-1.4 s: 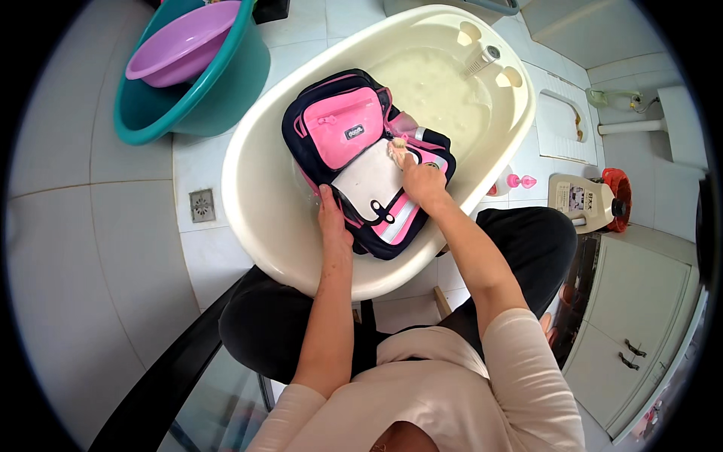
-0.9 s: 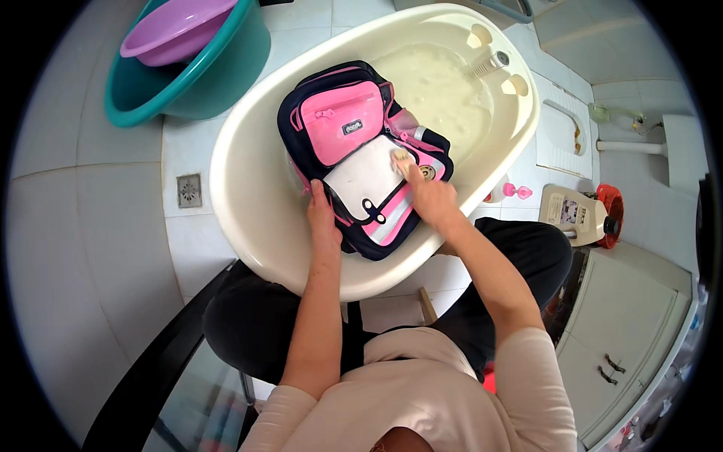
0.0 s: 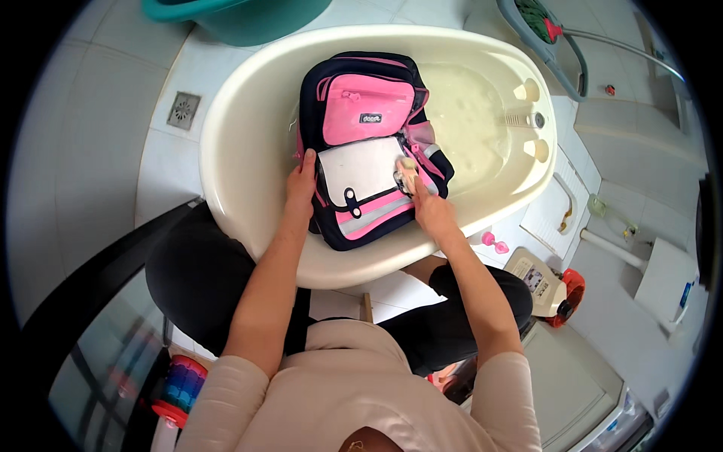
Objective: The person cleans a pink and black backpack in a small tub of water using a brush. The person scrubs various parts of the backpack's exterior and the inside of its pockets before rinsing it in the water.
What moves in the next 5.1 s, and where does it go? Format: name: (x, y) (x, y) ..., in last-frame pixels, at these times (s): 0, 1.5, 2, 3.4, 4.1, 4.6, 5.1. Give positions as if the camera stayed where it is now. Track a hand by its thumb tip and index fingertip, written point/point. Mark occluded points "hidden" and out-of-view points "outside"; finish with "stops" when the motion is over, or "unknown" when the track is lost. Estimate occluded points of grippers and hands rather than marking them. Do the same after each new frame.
pink and black backpack: (368, 147) (391, 137) (386, 141) stops
small scrubbing brush: (408, 176) (419, 175) (380, 213) (409, 205) (413, 193) (359, 176) (411, 160)
left hand: (309, 148)/(316, 160) (339, 173)/(338, 176) (343, 177)/(337, 173) (344, 179)/(338, 180) (342, 176)/(337, 178) (337, 180)/(335, 180) (348, 190)/(346, 183)
right hand: (413, 189)/(416, 177) (420, 196)/(422, 183) (401, 228)/(397, 211) (422, 224)/(413, 198) (421, 212)/(423, 195) (375, 202)/(382, 176) (410, 171)/(417, 162)

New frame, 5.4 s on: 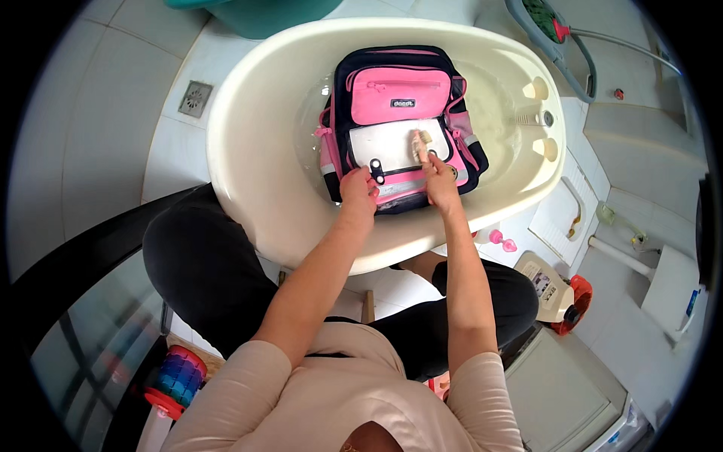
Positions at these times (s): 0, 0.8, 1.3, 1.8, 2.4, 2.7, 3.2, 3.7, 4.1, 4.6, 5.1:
pink and black backpack: (402, 128) (404, 132) (396, 131) (371, 125) (361, 127) (359, 129) (366, 130) (359, 130) (370, 131) (361, 130) (361, 127)
small scrubbing brush: (421, 148) (464, 135) (473, 124) (386, 158) (331, 169) (334, 174) (367, 139) (328, 169) (366, 150) (341, 170) (392, 166)
left hand: (363, 164)/(362, 166) (378, 140)/(374, 130) (407, 128)/(415, 109) (349, 188)/(352, 170) (335, 175)/(336, 151) (331, 176)/(333, 149) (331, 180)/(338, 151) (321, 182)/(331, 155) (324, 181)/(336, 153) (317, 179)/(328, 151) (364, 181)/(361, 165)
right hand: (423, 159)/(427, 153) (453, 150)/(465, 140) (459, 153)/(468, 135) (378, 202)/(390, 172) (344, 189)/(357, 156) (343, 198)/(353, 167) (359, 166)/(374, 140) (337, 198)/(353, 168) (349, 186)/(365, 159) (343, 194)/(360, 171) (380, 182)/(383, 184)

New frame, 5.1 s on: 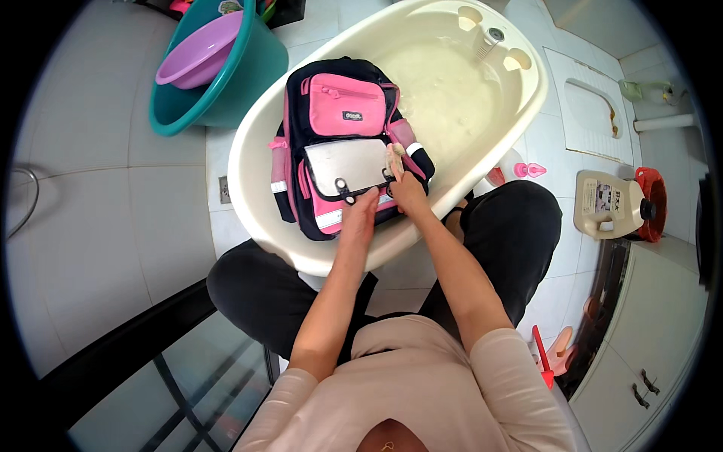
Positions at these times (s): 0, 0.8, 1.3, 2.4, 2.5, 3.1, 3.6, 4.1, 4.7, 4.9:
pink and black backpack: (348, 147) (337, 138) (344, 133) (348, 130) (354, 128) stops
small scrubbing brush: (395, 163) (396, 172) (423, 136) (399, 187) (410, 154) (402, 192) (422, 159) (398, 180) (425, 148) (422, 149)
left hand: (369, 187)/(363, 175) (350, 168)/(356, 161) (356, 178)/(364, 171) (377, 167)/(391, 161) (380, 164)/(394, 157) (381, 174)/(394, 168) (382, 176)/(392, 169) (380, 175)/(390, 169) (380, 171)/(391, 173) (337, 162)/(348, 153)
right hand: (392, 181)/(399, 182) (411, 193)/(418, 167) (422, 166)/(427, 146) (408, 209)/(412, 180) (415, 187)/(419, 160) (414, 212)/(417, 182) (418, 194)/(423, 171) (408, 200)/(412, 173) (405, 179)/(426, 143) (410, 178)/(425, 144)

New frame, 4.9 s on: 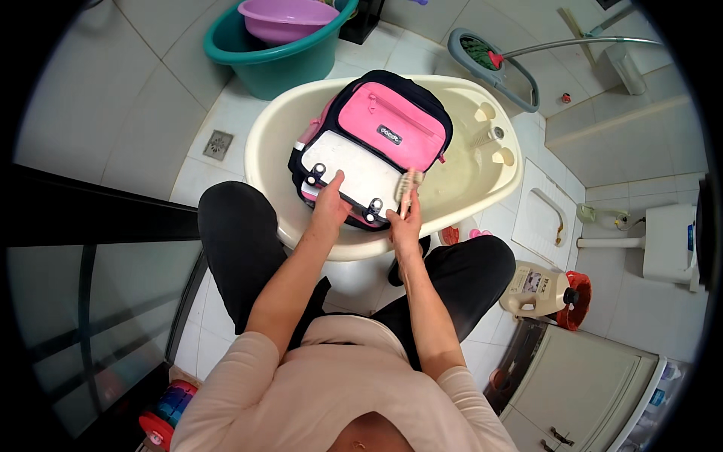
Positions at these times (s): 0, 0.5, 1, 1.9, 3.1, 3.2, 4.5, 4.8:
pink and black backpack: (371, 147) (369, 150) (373, 149) (370, 147) (358, 137) (361, 138) (377, 152) (389, 156)
small scrubbing brush: (408, 190) (393, 194) (362, 186) (349, 186) (366, 196) (370, 196) (412, 202) (421, 208)
left hand: (341, 168)/(350, 167) (350, 186)/(361, 183) (346, 196)/(356, 195) (342, 198)/(349, 201) (325, 184)/(336, 187) (322, 182)/(333, 186) (341, 195)/(349, 197) (307, 149)/(322, 150)
right hand: (389, 208)/(411, 188) (386, 211)/(397, 196) (364, 213)/(374, 189) (350, 209)/(365, 185) (362, 203)/(380, 186) (358, 202)/(374, 184) (394, 213)/(415, 199) (400, 228)/(423, 207)

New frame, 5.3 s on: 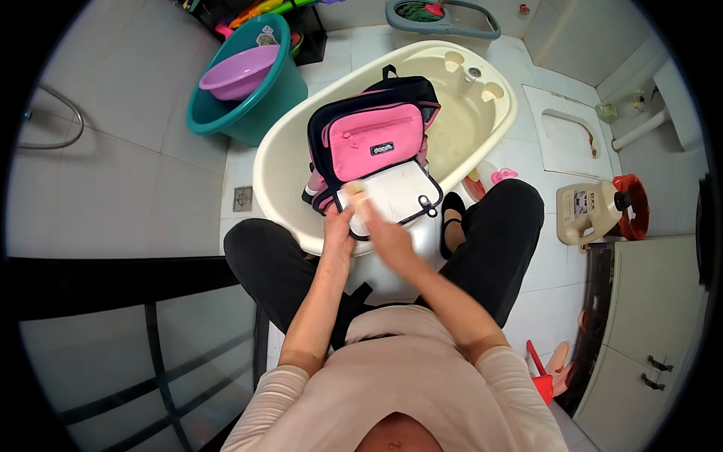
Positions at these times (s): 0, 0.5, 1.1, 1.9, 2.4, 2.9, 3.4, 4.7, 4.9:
pink and black backpack: (373, 156) (377, 156) (373, 154) (367, 155) (375, 155) (375, 157) (374, 159) (384, 147) (382, 144)
small scrubbing brush: (358, 200) (378, 200) (378, 214) (374, 213) (381, 199) (390, 184) (372, 217) (405, 183) (400, 179)
left hand: (350, 202)/(348, 191) (351, 205)/(352, 196) (349, 199)/(350, 191) (349, 198)/(350, 192) (358, 197)/(360, 191) (361, 201)/(361, 189) (371, 220)/(365, 192) (353, 128)/(355, 123) (368, 142)/(369, 130)
right hand: (366, 221)/(367, 198) (384, 221)/(388, 199) (386, 235)/(387, 209) (383, 241)/(383, 211) (386, 222)/(390, 198) (390, 202)/(396, 180) (380, 232)/(376, 207) (394, 211)/(407, 189) (393, 210)/(406, 186)

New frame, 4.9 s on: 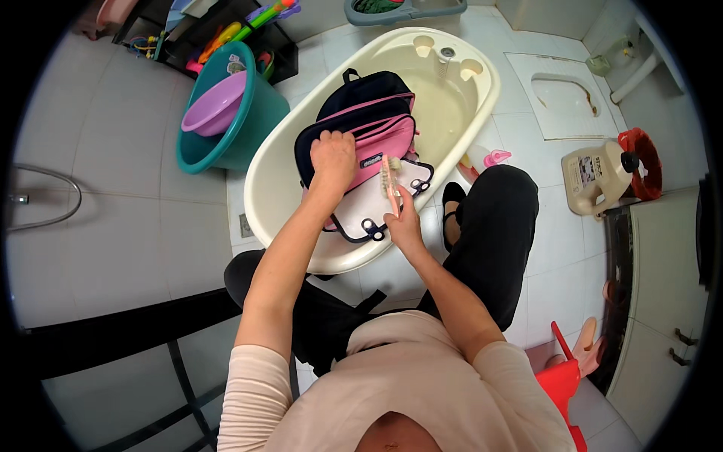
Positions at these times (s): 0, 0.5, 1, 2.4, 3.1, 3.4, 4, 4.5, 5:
pink and black backpack: (361, 153) (344, 151) (313, 184) (314, 196) stops
small scrubbing brush: (390, 182) (388, 144) (387, 158) (318, 216) (313, 229) (282, 183) (289, 190) (299, 192) (303, 200)
left hand: (347, 153)/(344, 141) (318, 141)/(317, 141) (293, 217)/(300, 211) (338, 251)/(338, 241) (346, 253)/(338, 234) (349, 252)/(341, 233) (355, 251)/(346, 233) (355, 244)/(347, 227) (356, 252)/(347, 233)
right hand: (388, 215)/(397, 187) (389, 182)/(398, 144) (392, 184)/(397, 156) (333, 228)/(325, 208) (331, 238)/(318, 218) (283, 197)/(287, 179) (291, 193)/(291, 182) (302, 198)/(303, 184) (309, 208)/(307, 193)

